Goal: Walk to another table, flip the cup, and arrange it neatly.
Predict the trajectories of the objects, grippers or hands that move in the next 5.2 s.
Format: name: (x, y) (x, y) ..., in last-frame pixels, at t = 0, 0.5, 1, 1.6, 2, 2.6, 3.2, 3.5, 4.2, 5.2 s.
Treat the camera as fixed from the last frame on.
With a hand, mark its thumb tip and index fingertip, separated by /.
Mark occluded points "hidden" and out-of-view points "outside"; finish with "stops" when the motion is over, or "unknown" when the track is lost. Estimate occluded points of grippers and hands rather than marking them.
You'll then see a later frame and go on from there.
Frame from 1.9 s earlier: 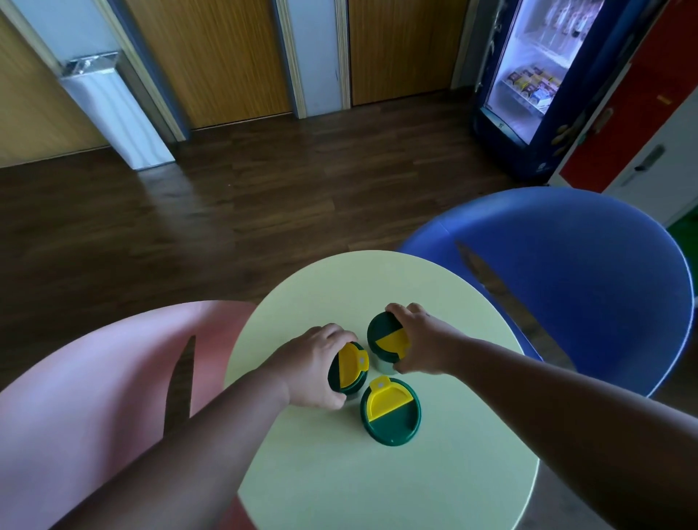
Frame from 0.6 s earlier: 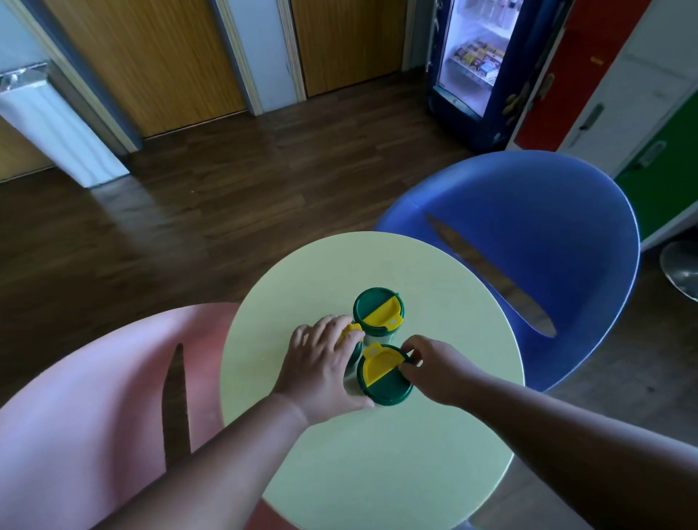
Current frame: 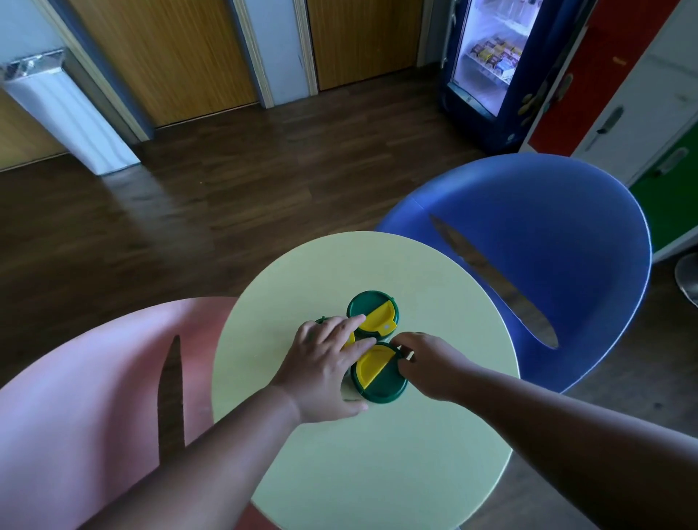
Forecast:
green cup with yellow lid flap: (333, 333) (333, 333) (333, 333) (333, 333) (333, 333) (337, 349) (327, 354) (327, 349) (332, 349) (333, 352)
left hand: (368, 405)/(369, 344) (379, 409)/(373, 346) (377, 401)/(365, 342) (379, 408)/(358, 358) (382, 408)/(363, 355) (343, 368)/(345, 309) (333, 346)/(333, 320) (324, 329)/(304, 326) (342, 375)/(331, 315) (350, 333)/(338, 297)
right hand: (403, 358)/(387, 346) (394, 359)/(395, 357) (394, 360)/(397, 361) (397, 356)/(392, 352) (395, 366)/(396, 362) (363, 394)/(390, 354) (371, 397)/(395, 359) (374, 398)/(388, 347) (374, 398)/(388, 352) (382, 328)/(401, 310)

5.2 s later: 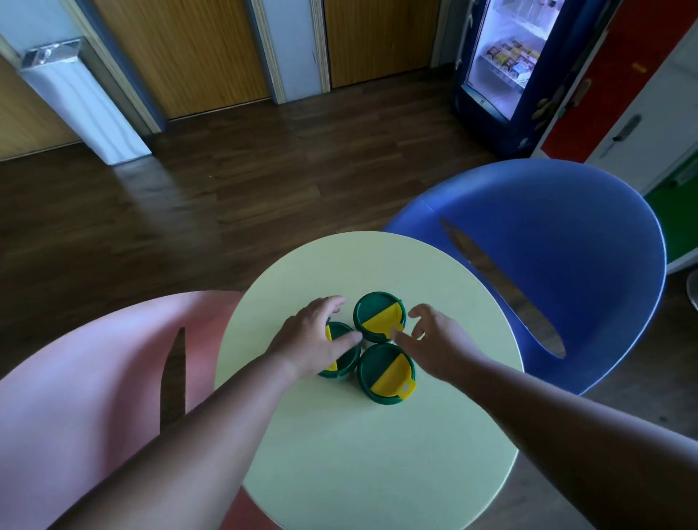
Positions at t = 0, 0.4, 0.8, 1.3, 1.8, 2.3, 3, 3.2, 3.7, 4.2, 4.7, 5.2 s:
left hand: (357, 333)/(345, 297) (362, 312)/(359, 303) (351, 349)/(341, 309) (344, 373)/(338, 313) (342, 374)/(339, 313) (343, 374)/(336, 313) (343, 375)/(336, 311) (345, 374)/(336, 315) (349, 376)/(339, 318) stops
right hand: (389, 329)/(409, 313) (401, 308)/(397, 287) (394, 294)/(392, 282) (383, 294)/(375, 289) (374, 293)/(371, 286) (376, 291)/(372, 290) (384, 330)/(391, 307) (376, 403)/(389, 331) (383, 405)/(393, 346) (381, 405)/(391, 338) stops

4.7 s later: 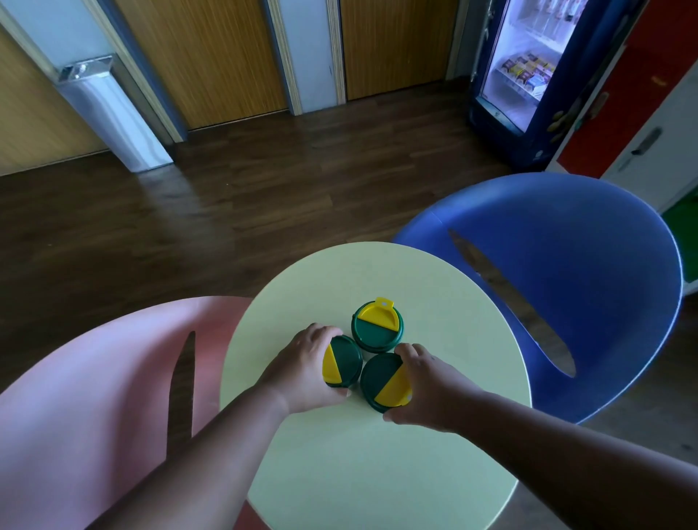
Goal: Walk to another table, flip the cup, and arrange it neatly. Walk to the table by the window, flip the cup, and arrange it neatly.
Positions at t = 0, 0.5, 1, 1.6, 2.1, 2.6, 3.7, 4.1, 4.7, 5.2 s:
left hand: (350, 388)/(343, 330) (351, 387)/(343, 329) (345, 363)/(339, 316) (507, 377)/(502, 355) outside unknown
right hand: (381, 415)/(392, 350) (380, 414)/(393, 352) (403, 363)/(408, 341) (581, 442)/(584, 428) outside unknown

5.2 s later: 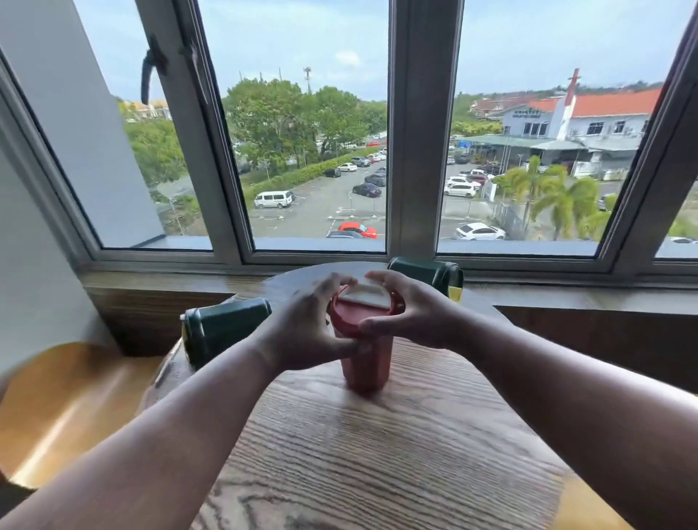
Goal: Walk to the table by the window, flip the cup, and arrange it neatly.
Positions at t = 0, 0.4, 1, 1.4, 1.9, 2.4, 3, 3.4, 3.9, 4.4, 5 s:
dark green cup with yellow lid flap: (225, 329) (225, 329) (220, 333) (232, 320) (294, 319) (305, 325) (301, 330) stops
dark green cup with yellow lid flap: (426, 276) (426, 276) (426, 276) (426, 276) (426, 276) (426, 276) (426, 276) (426, 276) (431, 289) (412, 275) (362, 273)
left hand: (371, 343)/(358, 282) (334, 343)/(324, 281) (189, 365)/(194, 304) (199, 345)/(210, 290) (268, 319)/(303, 272) (271, 321)/(317, 281) (365, 260)/(375, 251) (438, 270)/(446, 249) (437, 302)/(451, 267) (426, 287)/(431, 256) (347, 284)/(353, 256)
right hand: (360, 329)/(367, 278) (343, 297)/(358, 266) (202, 331)/(207, 321) (214, 330)/(220, 299) (293, 297)/(282, 273) (318, 291)/(316, 279) (423, 259)/(412, 256) (475, 280)/(470, 271) (456, 287)/(447, 291) (434, 262)/(427, 264) (367, 248)/(369, 263)

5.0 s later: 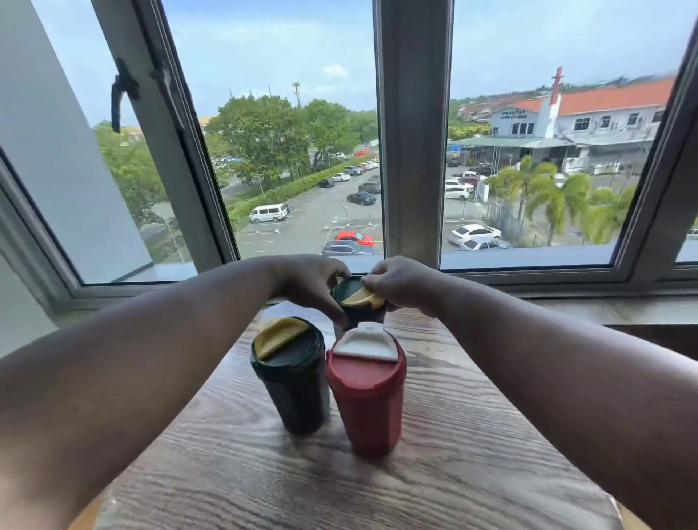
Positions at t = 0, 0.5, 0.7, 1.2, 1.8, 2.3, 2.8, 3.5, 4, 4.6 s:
dark green cup with yellow lid flap: (361, 306) (355, 314) (355, 314) (354, 318) (347, 320) (338, 327) stops
left hand: (345, 324)/(350, 289) (343, 322)/(343, 293) (344, 318)/(342, 294) (342, 320)/(343, 287) (300, 336)/(315, 309) (283, 378)/(306, 310) (285, 390)/(313, 309) (296, 371)/(299, 294) (294, 374)/(290, 294) (304, 372)/(284, 294)
right hand: (365, 279)/(369, 294) (359, 280)/(365, 295) (358, 280)/(364, 297) (355, 281)/(364, 299) (330, 298)/(364, 279) (320, 323)/(352, 297) (320, 331)/(343, 283) (342, 327)/(325, 289) (332, 327)/(335, 286) (335, 332)/(325, 287)

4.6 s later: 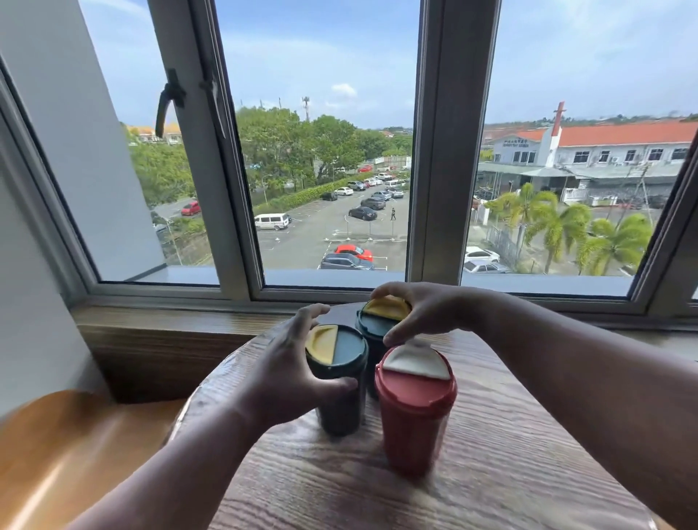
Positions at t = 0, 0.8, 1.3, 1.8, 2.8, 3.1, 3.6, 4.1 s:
red cup with white lid flap: (414, 408) (421, 413) (415, 419) (414, 410) (400, 400) stops
dark green cup with yellow lid flap: (338, 379) (321, 343) (336, 363) (350, 384) (325, 381) stops
dark green cup with yellow lid flap: (380, 339) (385, 323) stops
left hand: (351, 386)/(333, 307) (452, 432)/(420, 334) (418, 437)/(420, 340) (346, 387)/(346, 312) (333, 397)/(336, 315) (333, 396)/(336, 318) (335, 393)/(332, 320) (330, 352)/(339, 313)
right hand: (382, 348)/(366, 303) (413, 355)/(414, 351) (435, 426)/(408, 355) (413, 431)/(414, 362) (383, 413)/(409, 341) (385, 411)/(410, 340) (384, 415)/(409, 338) (403, 359)/(424, 329)

